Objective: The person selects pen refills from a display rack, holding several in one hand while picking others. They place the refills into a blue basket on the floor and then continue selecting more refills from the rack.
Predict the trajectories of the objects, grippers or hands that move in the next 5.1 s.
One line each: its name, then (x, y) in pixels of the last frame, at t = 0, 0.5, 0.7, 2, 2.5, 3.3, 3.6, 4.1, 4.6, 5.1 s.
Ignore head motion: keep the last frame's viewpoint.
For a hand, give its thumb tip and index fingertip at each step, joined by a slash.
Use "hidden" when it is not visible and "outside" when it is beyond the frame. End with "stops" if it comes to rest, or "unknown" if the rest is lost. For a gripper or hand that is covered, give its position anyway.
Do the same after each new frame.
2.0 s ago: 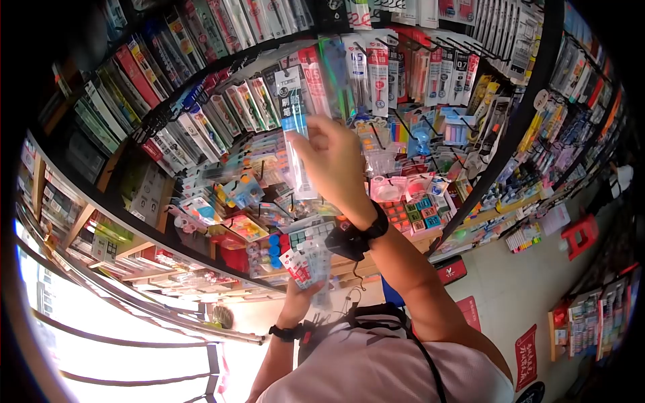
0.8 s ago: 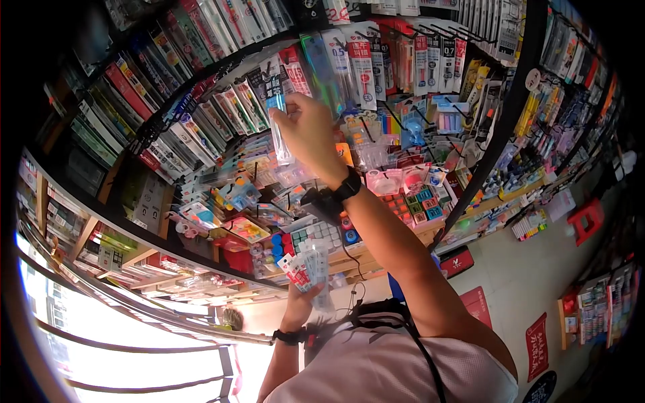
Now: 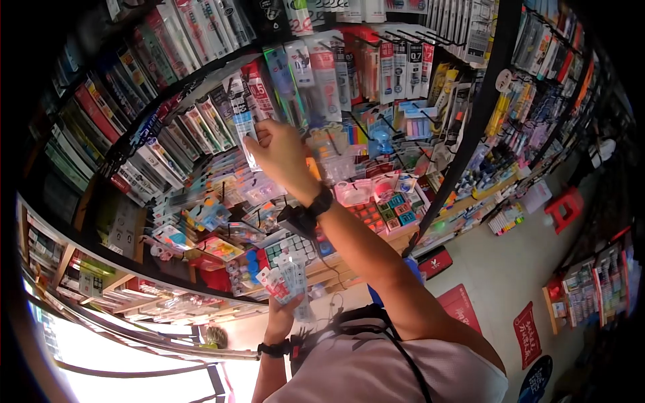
blue-and-black label refill pack: hidden hidden hidden hidden (287, 237) (314, 235) (316, 238) (275, 151) (265, 137) (261, 129)
bunch of pen refill packs: (284, 281) (286, 280) (285, 280) (282, 283) (260, 256) (268, 261) (267, 261) (260, 270) (254, 272) (252, 271)
left hand: (301, 294)/(300, 283) (301, 296)/(299, 279) (301, 296)/(297, 277) (300, 294)/(297, 282) (285, 264)/(276, 249) (287, 269)/(283, 256) (287, 272)/(283, 259) (281, 276)/(275, 261) (271, 277)/(266, 266) (269, 276)/(265, 264)
right hand: (246, 136)/(255, 134) (247, 152)/(260, 139) (237, 171)/(254, 135) (238, 169)/(258, 131) (279, 248)/(283, 244) (310, 214)/(303, 234) (305, 220)/(282, 234) (245, 139)/(240, 145) (232, 121)/(232, 133) (232, 115)/(234, 124)

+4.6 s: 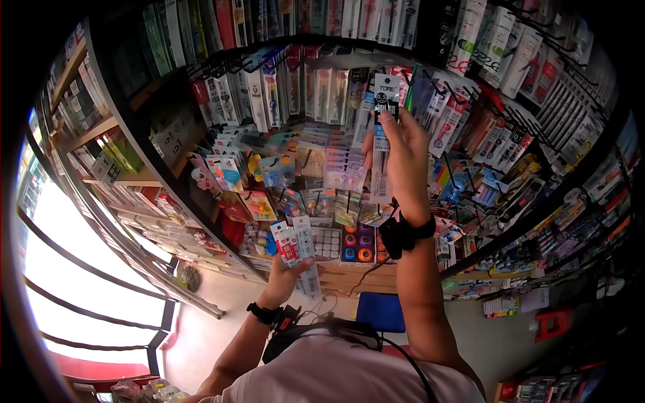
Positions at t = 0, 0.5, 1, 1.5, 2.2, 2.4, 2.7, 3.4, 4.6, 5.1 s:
blue-and-black label refill pack: (383, 136) (378, 126) (377, 113) (373, 109) (373, 109) (373, 109) hidden hidden hidden hidden
blue-and-black label refill pack: hidden hidden hidden (322, 255) (370, 172) (375, 143) (369, 139) (362, 126) (357, 152) (357, 152)
bunch of pen refill packs: (295, 247) (295, 244) (293, 245) (304, 250) (300, 259) (296, 258) (294, 259) (294, 261) (304, 259) (308, 260)
left hand: (310, 259)/(309, 246) (309, 258)/(309, 244) (311, 259)/(311, 244) (323, 265)/(318, 247) (316, 271)/(316, 258) (313, 273)/(313, 257) (310, 273)/(307, 260) (310, 272)/(310, 257) (317, 266)/(320, 259) (318, 264)/(322, 260)
right hand: (387, 111)/(375, 119) (379, 103)/(370, 110) (366, 123)/(382, 117) (320, 253)/(327, 245) (376, 180)/(374, 159) (381, 150)/(378, 128) (377, 145)/(371, 124) (373, 118)/(374, 103) (331, 258)/(329, 259) (334, 257)/(332, 257)

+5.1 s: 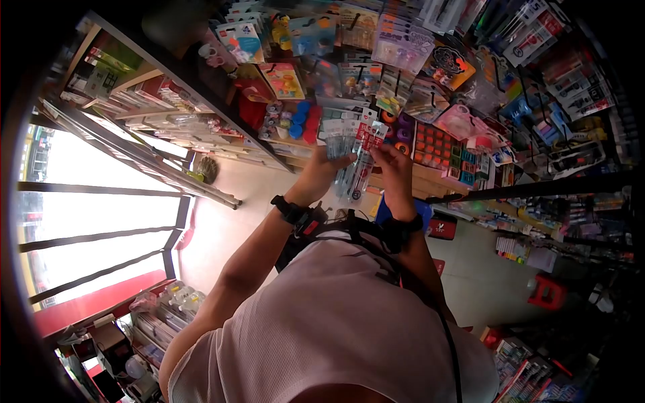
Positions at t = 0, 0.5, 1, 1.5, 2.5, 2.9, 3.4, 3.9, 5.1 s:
red label refill pack: (367, 156) (370, 159) (368, 160) (367, 159) (367, 158) (371, 156) (375, 154) (380, 152) (387, 158)
bunch of pen refill packs: (342, 146) (336, 142) (333, 145) (334, 139) (340, 142) (343, 141) (348, 141) (353, 142) (358, 145)
left hand: (354, 153)/(359, 149) (345, 142)/(352, 142) (327, 135)/(344, 131) (340, 140)/(342, 135) (342, 143)/(344, 149) (349, 159)/(355, 151) (355, 157)/(361, 149) (363, 163)/(366, 152) (369, 172)/(370, 160)
right hand: (372, 147)/(369, 147) (380, 149)/(378, 147) (379, 149)/(375, 146) (377, 147)/(373, 145) (375, 149)/(373, 148) (379, 146)/(379, 145) (384, 144)/(383, 145) (392, 142)/(385, 146) (409, 142)/(406, 140)

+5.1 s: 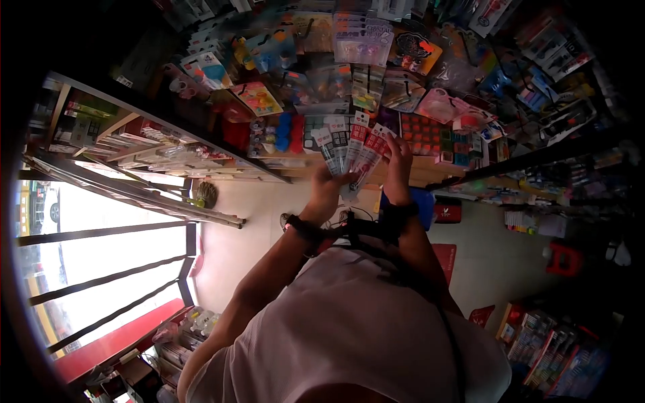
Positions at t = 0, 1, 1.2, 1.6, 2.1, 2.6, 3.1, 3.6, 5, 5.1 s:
red label refill pack: (372, 156) (528, 134) (577, 113) (592, 102) (590, 93) (589, 96) (579, 87) (552, 50) hidden hidden
bunch of pen refill packs: (341, 149) (382, 186) (381, 185) (368, 180) (364, 177) (359, 178) (358, 179) (354, 181) (340, 177) (341, 178)
left hand: (356, 174)/(355, 161) (378, 210)/(383, 195) (375, 210)/(380, 196) (365, 208)/(371, 191) (359, 203)/(365, 186) (355, 205)/(361, 185) (355, 206)/(361, 186) (351, 205)/(356, 185) (340, 199)/(344, 177) (340, 199)/(345, 177)
right hand: (392, 136)/(388, 134) (538, 128)/(530, 119) (589, 105)/(582, 96) (604, 90)/(596, 81) (601, 84)/(593, 75) (600, 84)/(593, 76) (590, 72)/(583, 68) (566, 38)/(562, 37) outside/(537, 382) outside/(540, 382)

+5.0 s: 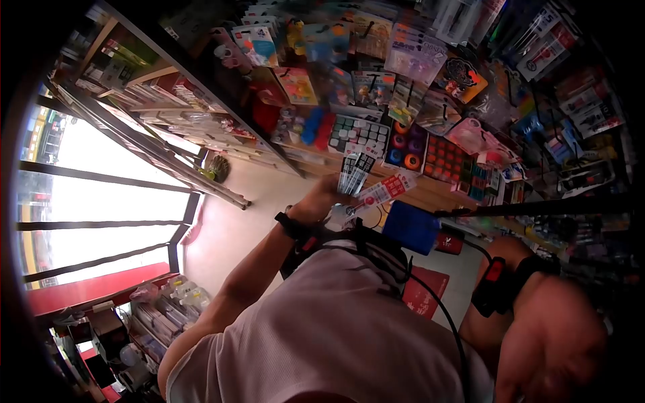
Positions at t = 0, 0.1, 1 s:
right hand: outside outside (390, 166)/(393, 150)

